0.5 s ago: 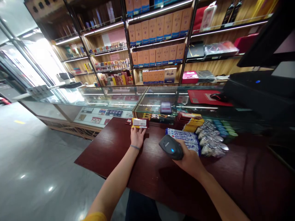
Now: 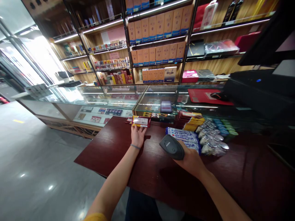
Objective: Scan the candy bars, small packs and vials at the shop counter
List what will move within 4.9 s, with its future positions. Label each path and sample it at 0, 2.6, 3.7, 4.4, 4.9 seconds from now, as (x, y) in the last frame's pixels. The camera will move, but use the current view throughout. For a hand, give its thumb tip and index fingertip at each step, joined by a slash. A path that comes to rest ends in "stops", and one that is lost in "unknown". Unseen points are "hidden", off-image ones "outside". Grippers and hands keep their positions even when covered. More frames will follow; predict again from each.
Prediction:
black handheld barcode scanner: (172, 147) (234, 137) (185, 143) (180, 142) (177, 142)
left hand: (136, 124)/(136, 124) (168, 123)/(168, 115) (139, 125)/(137, 120) (130, 119)/(135, 119) (136, 125)/(141, 122)
right hand: (174, 154)/(173, 143) (214, 136)/(215, 137) (181, 147)/(183, 141) unknown

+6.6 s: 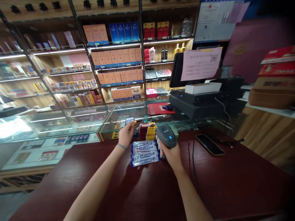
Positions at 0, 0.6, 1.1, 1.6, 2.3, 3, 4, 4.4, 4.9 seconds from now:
black handheld barcode scanner: (166, 136) (178, 134) (177, 134) (178, 132) (179, 131) (180, 131) (141, 151) (137, 159) (139, 156)
red and yellow candy pack: (136, 123) (153, 126) (152, 124) (148, 124) (148, 124) (151, 125) (110, 143) (110, 144) (99, 143)
left hand: (135, 127)/(135, 123) (154, 128)/(156, 125) (153, 129)/(156, 124) (140, 132)/(143, 125) (139, 142)/(141, 134) (152, 130)/(156, 126) (108, 144)/(108, 145) (107, 146)/(107, 145) (97, 146)/(96, 145)
right hand: (160, 140)/(163, 138) (169, 137)/(173, 138) (168, 137)/(173, 138) (168, 136)/(172, 133) (170, 136)/(174, 134) (171, 136)/(175, 134) (140, 159)/(142, 148) (138, 167)/(136, 154) (140, 164)/(140, 153)

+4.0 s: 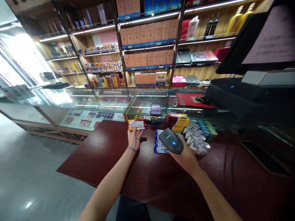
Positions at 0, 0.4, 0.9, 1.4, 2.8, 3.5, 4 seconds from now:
black handheld barcode scanner: (171, 141) (164, 147) (167, 145) (170, 143) (217, 133) (222, 133) hidden
red and yellow candy pack: (137, 125) (136, 126) (127, 122) (125, 126) (124, 124) stops
red and yellow candy pack: hidden hidden hidden hidden (184, 116) (186, 118) (146, 120)
left hand: (135, 126)/(134, 126) (134, 127)/(133, 126) (124, 125)/(124, 124) (124, 130)/(126, 128) (178, 125)/(184, 117) (184, 123)/(189, 121) (143, 122)/(141, 122)
right hand: (169, 148)/(171, 137) (165, 154)/(164, 142) (168, 152)/(168, 142) (169, 150)/(170, 143) (205, 136)/(210, 132) (209, 135)/(215, 130) unknown

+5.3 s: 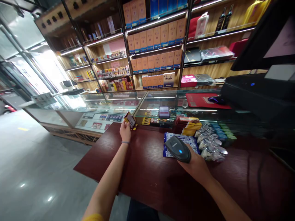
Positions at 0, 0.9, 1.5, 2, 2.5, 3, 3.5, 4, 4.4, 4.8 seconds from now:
black handheld barcode scanner: (178, 149) (181, 150) (190, 147) (229, 135) (238, 137) (222, 138) (178, 148) (177, 150) (180, 147) (182, 146)
red and yellow candy pack: (189, 120) (189, 120) (189, 120) (189, 120) (194, 120) (172, 120) (148, 126) (147, 127) (136, 121) (132, 125)
left hand: (129, 123)/(128, 120) (130, 129)/(135, 127) (136, 129)/(138, 123) (182, 125)/(187, 119) (193, 127)/(201, 122) (169, 122)/(167, 118) (146, 128)/(143, 128) (145, 128)/(142, 128) (135, 124)/(132, 122) (127, 129)/(131, 124)
right hand: (179, 156)/(178, 147) (181, 156)/(181, 146) (186, 151)/(187, 145) (214, 140)/(216, 142) (222, 139)/(224, 145) (212, 142)/(219, 137) (179, 156)/(179, 144) (178, 158)/(177, 147) (180, 156)/(180, 147) (182, 154)/(182, 144)

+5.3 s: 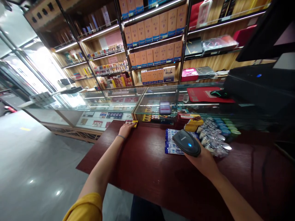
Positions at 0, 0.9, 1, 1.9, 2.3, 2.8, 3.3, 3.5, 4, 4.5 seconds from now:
black handheld barcode scanner: (187, 143) hidden hidden (251, 132) (246, 132) (191, 140) (179, 146) (180, 145) (184, 143) (188, 142)
red and yellow candy pack: (190, 117) (190, 117) (190, 117) (198, 118) (174, 114) (151, 122) (148, 122) (148, 122) (130, 119) (132, 122)
left hand: (133, 127)/(137, 125) (147, 123)/(147, 116) (156, 122)/(157, 116) (204, 125)/(206, 121) (174, 118)/(171, 113) (150, 125)/(146, 124) (147, 125)/(143, 125) (147, 125)/(143, 125) (128, 121)/(125, 118) (130, 128)/(135, 124)

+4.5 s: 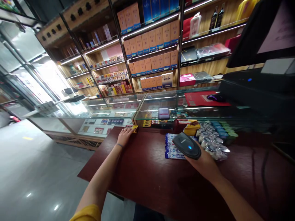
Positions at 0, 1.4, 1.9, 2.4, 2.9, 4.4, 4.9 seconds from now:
black handheld barcode scanner: (187, 145) (220, 136) (240, 133) (240, 134) (211, 138) (178, 152) (180, 151)
red and yellow candy pack: (189, 123) (189, 123) (193, 122) (189, 120) (154, 128) hidden (144, 130)
left hand: (130, 134)/(135, 130) (163, 132)/(162, 125) (195, 132)/(199, 122) (189, 125)/(189, 120) (152, 129)/(148, 129) unknown
right hand: (184, 152)/(185, 143) (209, 140)/(212, 141) (224, 136)/(228, 145) (224, 137)/(227, 143) (200, 144)/(204, 138) (179, 161)/(176, 148) (181, 158)/(180, 149)

